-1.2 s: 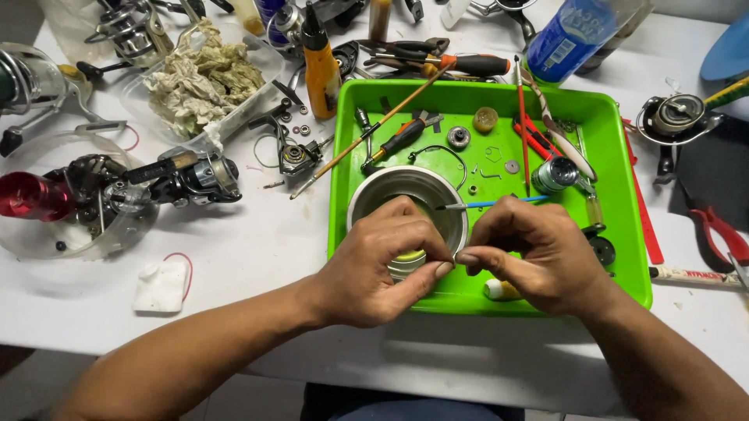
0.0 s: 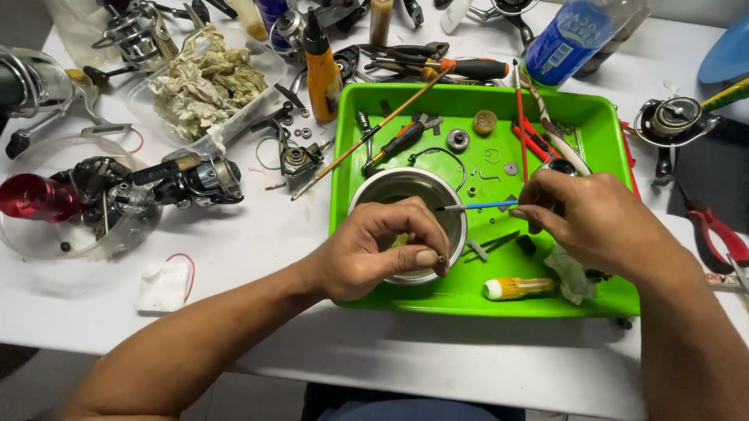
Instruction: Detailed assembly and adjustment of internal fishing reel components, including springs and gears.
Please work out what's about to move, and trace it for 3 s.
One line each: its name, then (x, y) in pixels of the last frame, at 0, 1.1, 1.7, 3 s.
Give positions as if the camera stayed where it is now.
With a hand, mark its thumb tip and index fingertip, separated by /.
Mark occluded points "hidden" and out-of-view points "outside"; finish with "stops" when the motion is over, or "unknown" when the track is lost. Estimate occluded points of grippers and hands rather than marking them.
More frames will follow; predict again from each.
left hand: (436, 257)/(441, 263) (416, 237)/(413, 236) (411, 228)/(398, 231) (381, 247)/(368, 247)
right hand: (519, 218)/(525, 208) (512, 112)/(514, 103) (557, 83)/(548, 69) (484, 159)/(480, 141)

